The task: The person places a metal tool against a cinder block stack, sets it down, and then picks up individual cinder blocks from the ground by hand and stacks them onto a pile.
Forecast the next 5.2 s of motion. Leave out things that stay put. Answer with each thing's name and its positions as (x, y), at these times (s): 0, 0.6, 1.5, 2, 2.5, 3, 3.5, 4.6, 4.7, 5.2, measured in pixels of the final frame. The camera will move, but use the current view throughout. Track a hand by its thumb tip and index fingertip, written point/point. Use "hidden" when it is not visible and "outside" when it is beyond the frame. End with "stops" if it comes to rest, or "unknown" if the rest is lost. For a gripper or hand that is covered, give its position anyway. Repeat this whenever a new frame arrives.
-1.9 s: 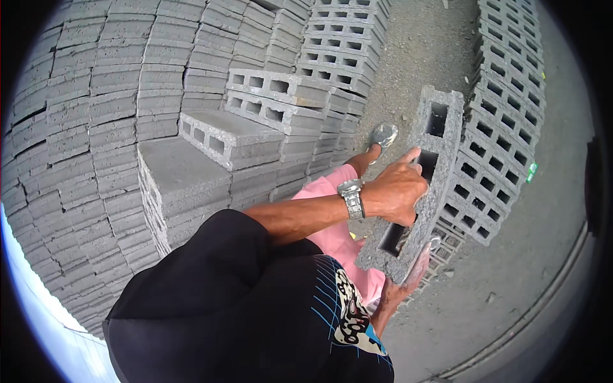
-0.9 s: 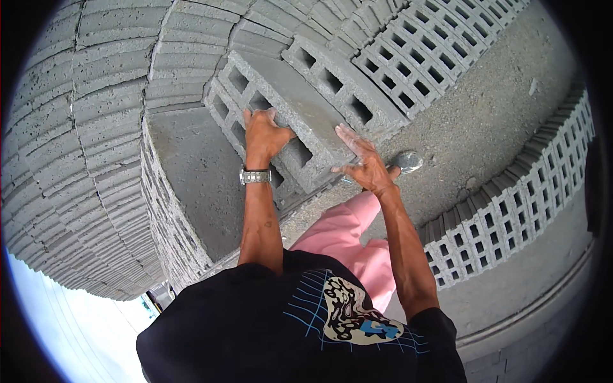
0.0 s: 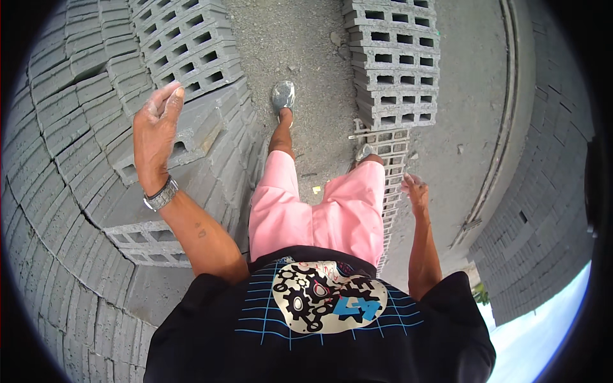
gray three-hole cinder block: (406, 119) (406, 119) (406, 119) (411, 120) (427, 155) (416, 121) (191, 48) (167, 76) (167, 77) (175, 72)
left hand: (184, 89)/(181, 85) (317, 165)/(307, 158) (390, 133)/(395, 125) (393, 119)/(392, 118) (407, 165)/(406, 162) (412, 149)/(406, 143) (228, 58)/(216, 68) (198, 99)/(189, 109) (194, 103)/(185, 113) (193, 105)/(183, 111)
right hand: (406, 176)/(406, 177) (392, 134)/(401, 131) (378, 162)/(381, 162) (333, 204)/(328, 204) (373, 222)/(363, 218) (433, 198)/(433, 193) (247, 60)/(271, 45) (208, 100)/(230, 89) (204, 104)/(227, 90) (238, 97)/(253, 86)

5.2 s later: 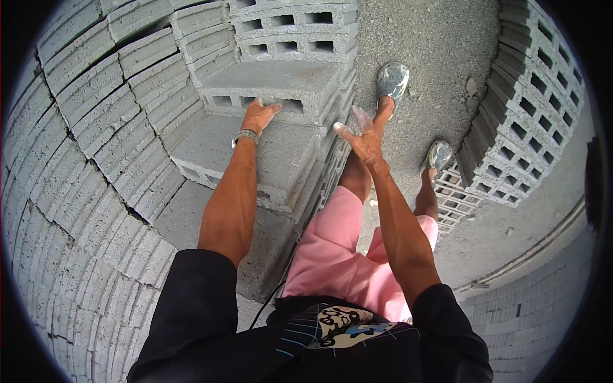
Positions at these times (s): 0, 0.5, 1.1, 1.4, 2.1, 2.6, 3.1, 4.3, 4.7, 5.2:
gray three-hole cinder block: (268, 91) (280, 65) stops
gray three-hole cinder block: (498, 193) (498, 193) (497, 188) (495, 189) (490, 253) (344, 132) (229, 131) (223, 129) stops
left hand: (280, 104)/(264, 100) (381, 99)/(376, 78) (486, 180)/(488, 179) (485, 182)/(484, 181) (472, 267)/(473, 262) (370, 157)/(338, 143) (247, 149)/(232, 151) (206, 142)/(193, 126) (486, 185)/(497, 181) (495, 165)/(495, 164)
right hand: (341, 126)/(361, 109) (458, 203)/(453, 199) (410, 239)/(402, 233) (397, 234)/(387, 226) (451, 309)/(452, 292) (405, 211)/(432, 174) (270, 178)/(312, 127) (467, 193)/(460, 187) (444, 241)/(436, 235) (406, 237)/(397, 231)

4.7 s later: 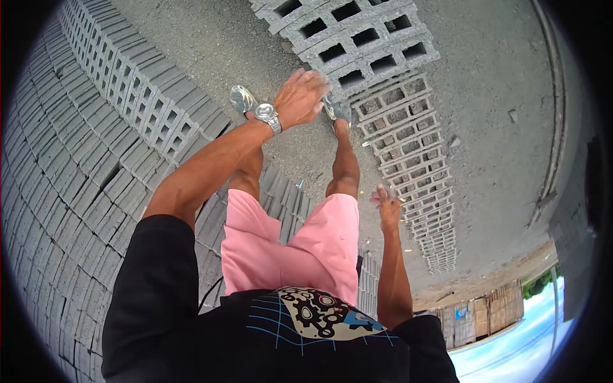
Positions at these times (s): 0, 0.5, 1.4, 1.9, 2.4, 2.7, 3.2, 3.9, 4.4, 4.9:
gray three-hole cinder block: (383, 64) (382, 62) (354, 153) (135, 244) (163, 259) (169, 254) (172, 259) stops
gray three-hole cinder block: (365, 37) (365, 37) (365, 37) (365, 37) (365, 37) (365, 37) (365, 37) (365, 37) (377, 48) (305, 99)
left hand: (315, 102)/(324, 85) (364, 72)/(364, 71) (351, 193)/(340, 190) (132, 271)/(128, 264) (159, 271)/(160, 273) (167, 267)/(165, 267) (129, 263)/(127, 260) (260, 172)/(257, 161) (243, 194)/(243, 189) (238, 171)/(252, 170)
right hand: (379, 188)/(376, 189) (347, 212)/(339, 212) (413, 238)/(426, 220) (186, 245)/(182, 205) (178, 257)/(173, 221) (181, 253)/(180, 215) (215, 171)/(234, 159) (347, 67)/(363, 56) (357, 56)/(370, 55) (354, 87)/(368, 84)

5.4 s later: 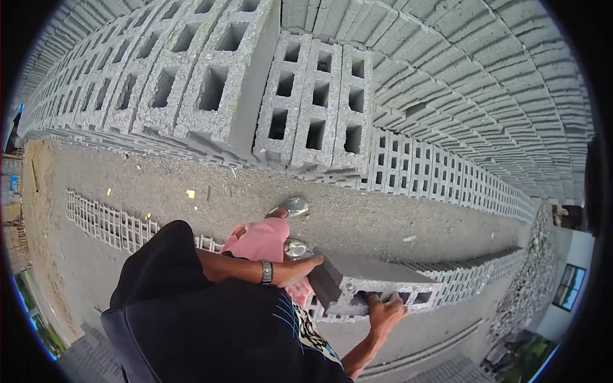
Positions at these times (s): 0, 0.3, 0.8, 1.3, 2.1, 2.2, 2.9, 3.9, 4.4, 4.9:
gray three-hole cinder block: (372, 285) (402, 201) (289, 83) (293, 63) (277, 66) stops
gray three-hole cinder block: (316, 300) (316, 300) (316, 300) (316, 300) (316, 300) (316, 300) (316, 300) (314, 303) (313, 322) (355, 275)
left hand: (324, 256)/(310, 272) (301, 222)/(335, 247) (242, 168)/(283, 172) (237, 164)/(290, 173) (294, 207)/(296, 207) (299, 218)/(294, 218) (312, 275)/(315, 270) (316, 286)/(316, 285) (293, 308)/(292, 307) (337, 280)/(338, 274)
right hand: (372, 299)/(385, 299) (398, 237)/(417, 212) (286, 112)/(290, 85) (288, 92)/(291, 70) (289, 77)/(303, 55) (333, 159)/(349, 145) (263, 288)/(259, 285) (261, 247)/(261, 239) (233, 290)/(228, 275) (304, 311)/(294, 304)

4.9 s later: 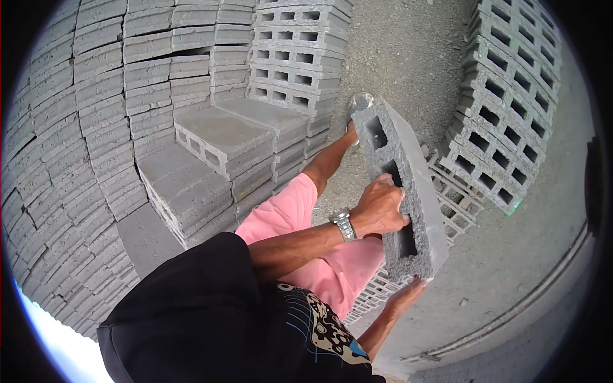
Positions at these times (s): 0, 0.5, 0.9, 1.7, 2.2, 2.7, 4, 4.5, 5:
gray three-hole cinder block: (402, 187) (257, 85) (257, 93) (245, 102) stops
gray three-hole cinder block: (487, 180) (487, 180) (487, 180) (487, 180) (485, 175) (480, 163) (349, 84) (262, 76) (262, 79)
left hand: (399, 218)/(392, 209) (283, 103)/(273, 103) (270, 110)/(259, 112) (379, 116)/(382, 104) (472, 164)/(479, 170) (474, 160)/(474, 163) (355, 111)/(343, 103) (271, 88)/(259, 89) (273, 91)/(262, 92)
right hand: (423, 280)/(425, 268) (293, 113)/(322, 105) (278, 117)/(299, 117) (420, 191)/(417, 192) (388, 239)/(382, 235) (347, 223)/(346, 215) (371, 133)/(391, 138) (283, 89)/(322, 74) (283, 89)/(329, 79)

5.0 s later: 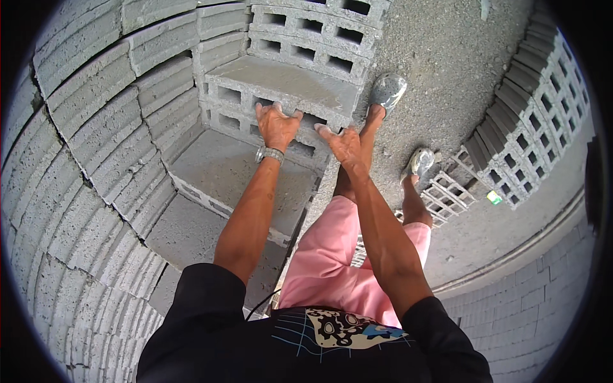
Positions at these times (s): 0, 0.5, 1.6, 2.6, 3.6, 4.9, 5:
gray three-hole cinder block: (280, 94) (267, 95) (267, 95) (267, 95) (267, 95) hidden hidden
gray three-hole cinder block: (505, 189) (505, 189) (501, 176) (461, 222) (292, 66) hidden hidden
left hand: (300, 114)/(280, 110) (297, 124)/(281, 111) (498, 170)/(499, 171) (455, 239)/(448, 223) (311, 80)/(290, 79) (503, 166)/(512, 165) (511, 166)/(518, 170)
right hand: (327, 127)/(379, 111) (471, 181)/(470, 180) (375, 219)/(368, 213) (444, 285)/(441, 271) (333, 103)/(371, 92) (447, 212)/(440, 210) (430, 222)/(423, 218)

